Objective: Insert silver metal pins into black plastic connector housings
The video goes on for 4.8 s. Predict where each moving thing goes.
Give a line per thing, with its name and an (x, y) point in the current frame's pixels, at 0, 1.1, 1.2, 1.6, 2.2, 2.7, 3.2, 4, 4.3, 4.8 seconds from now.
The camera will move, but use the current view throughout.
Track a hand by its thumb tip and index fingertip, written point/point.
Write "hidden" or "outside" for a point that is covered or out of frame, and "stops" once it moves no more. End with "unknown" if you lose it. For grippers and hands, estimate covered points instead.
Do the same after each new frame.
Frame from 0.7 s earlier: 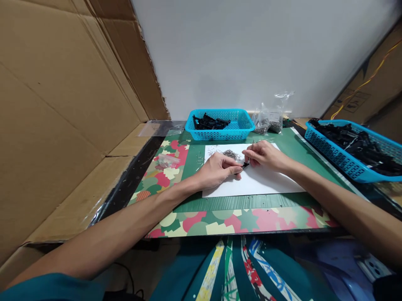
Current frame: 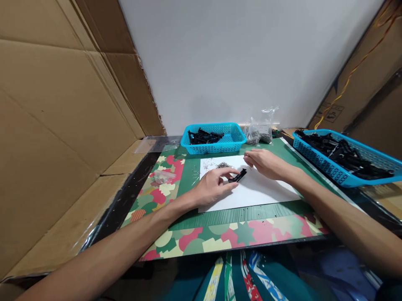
black plastic connector housing: (239, 176) (232, 167) (233, 166) (299, 131) (300, 131) hidden hidden hidden hidden hidden
black plastic connector housing: hidden hidden hidden hidden hidden hidden hidden (210, 126) (226, 151) (227, 166)
left hand: (237, 184)/(240, 174) (232, 174)/(233, 164) (231, 174)/(233, 163) (228, 173)/(233, 169) (229, 176)/(234, 179) (226, 181)/(235, 184) (224, 186)/(234, 187) (226, 172)/(233, 165) (220, 160)/(215, 153) (231, 171)/(232, 167)
right hand: (245, 159)/(250, 167) (243, 163)/(240, 162) (244, 161)/(241, 161) (302, 124)/(305, 126) (311, 124)/(309, 123) (260, 135)/(255, 138) (211, 141)/(211, 138) (208, 121)/(218, 125) (226, 139)/(240, 143) (231, 159)/(236, 168)

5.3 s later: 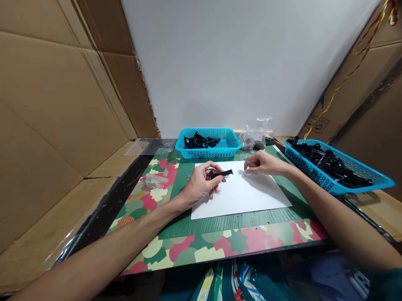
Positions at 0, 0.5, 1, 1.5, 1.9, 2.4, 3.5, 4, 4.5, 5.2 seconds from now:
black plastic connector housing: (223, 173) (224, 175) (220, 200) (215, 200) (221, 198) (224, 196) (224, 181) (232, 189) (232, 191) (233, 187)
left hand: (227, 176)/(221, 172) (227, 172)/(226, 175) (231, 178)/(232, 183) (232, 182)/(226, 191) (228, 177)/(225, 185) (227, 178)/(227, 186) (227, 190)/(220, 190) (232, 182)/(229, 188) (233, 186)/(233, 190) (236, 192)/(238, 189)
right hand: (245, 172)/(247, 173) (247, 176)/(250, 176) (235, 181)/(240, 180) (229, 188)/(233, 186) (227, 179)/(229, 183) (228, 182)/(231, 182) (236, 179)/(241, 179) (239, 185)/(244, 184) (242, 188)/(247, 189) (240, 183)/(242, 184)

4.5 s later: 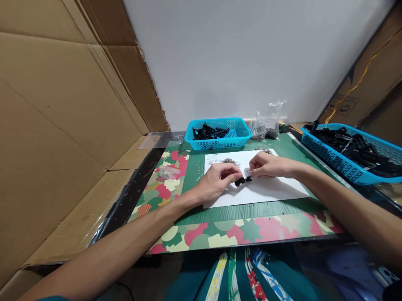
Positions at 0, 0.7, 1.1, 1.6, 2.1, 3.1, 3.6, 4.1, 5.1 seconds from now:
thin metal insertion tool: (248, 171) hidden hidden hidden (251, 168) (251, 166) (251, 162) stops
right hand: (252, 178)/(258, 178) (250, 172)/(252, 173) (251, 171)/(254, 172) (252, 172)/(255, 174) (253, 172)/(256, 174) (248, 167)/(261, 173) (247, 144)/(248, 163) (247, 168)/(248, 166) (251, 171)/(251, 172)

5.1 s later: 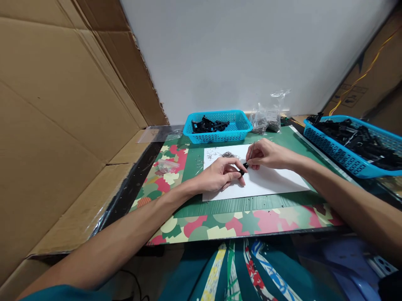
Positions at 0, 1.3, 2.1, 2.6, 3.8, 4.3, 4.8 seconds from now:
black plastic connector housing: (243, 169) (225, 150) (226, 150) (230, 153) (231, 149) (231, 150) (234, 150)
thin metal insertion tool: (251, 153) hidden hidden (265, 151) (260, 173) (259, 173) (257, 170)
left hand: (246, 173)/(246, 174) (230, 152)/(231, 154) (234, 156)/(234, 156) (235, 159)/(236, 161) (237, 160)/(237, 143) (237, 160)/(237, 146) (237, 160)/(241, 151)
right hand: (250, 165)/(250, 166) (241, 158)/(243, 160) (239, 155)/(242, 157) (236, 157)/(237, 159) (242, 156)/(238, 161) (241, 158)/(237, 164) (237, 159)/(234, 163)

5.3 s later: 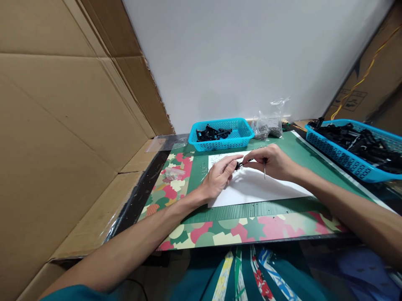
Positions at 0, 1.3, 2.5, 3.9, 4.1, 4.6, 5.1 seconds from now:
black plastic connector housing: (239, 164) (247, 174) (244, 177) (245, 172) (233, 163) (237, 164) (235, 159)
left hand: (238, 162)/(244, 157) (243, 180)/(241, 175) (243, 182)/(243, 176) (242, 169)/(239, 166) (239, 165)/(236, 162) (242, 168)/(241, 169) (239, 164)/(239, 167)
right hand: (243, 164)/(243, 166) (247, 155)/(252, 167) (247, 176)/(244, 176) (247, 163)/(249, 163) (248, 162)/(249, 161) (243, 167)/(240, 162) (246, 156)/(245, 155)

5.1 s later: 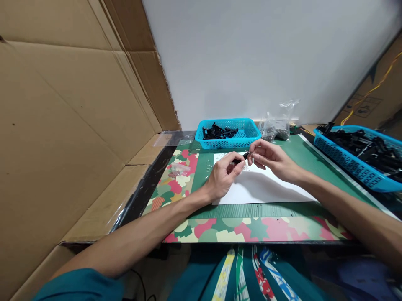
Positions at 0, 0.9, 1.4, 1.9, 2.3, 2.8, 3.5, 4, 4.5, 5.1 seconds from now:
black plastic connector housing: (242, 158) (242, 150) (247, 154) (246, 155) (249, 159) (249, 172) (252, 174) (250, 175) stops
thin metal insertion tool: hidden hidden (259, 178) (259, 177) hidden hidden (265, 155) (255, 157) (251, 159) (253, 161)
left hand: (246, 163)/(246, 166) (243, 159)/(245, 157) (248, 167)/(246, 154) (248, 166)/(248, 156) (248, 163)/(244, 179) (251, 175)/(249, 170) (249, 180)/(250, 168) (249, 181)/(243, 169) (249, 180)/(244, 169) (250, 179)/(241, 172)
right hand: (254, 155)/(253, 155) (253, 162)/(254, 166) (253, 167)/(251, 172) (252, 166)/(249, 170) (253, 165)/(248, 167) (253, 171)/(252, 174) (262, 142)/(258, 161) (249, 168)/(249, 170) (248, 171)/(249, 175) (249, 173)/(251, 176)

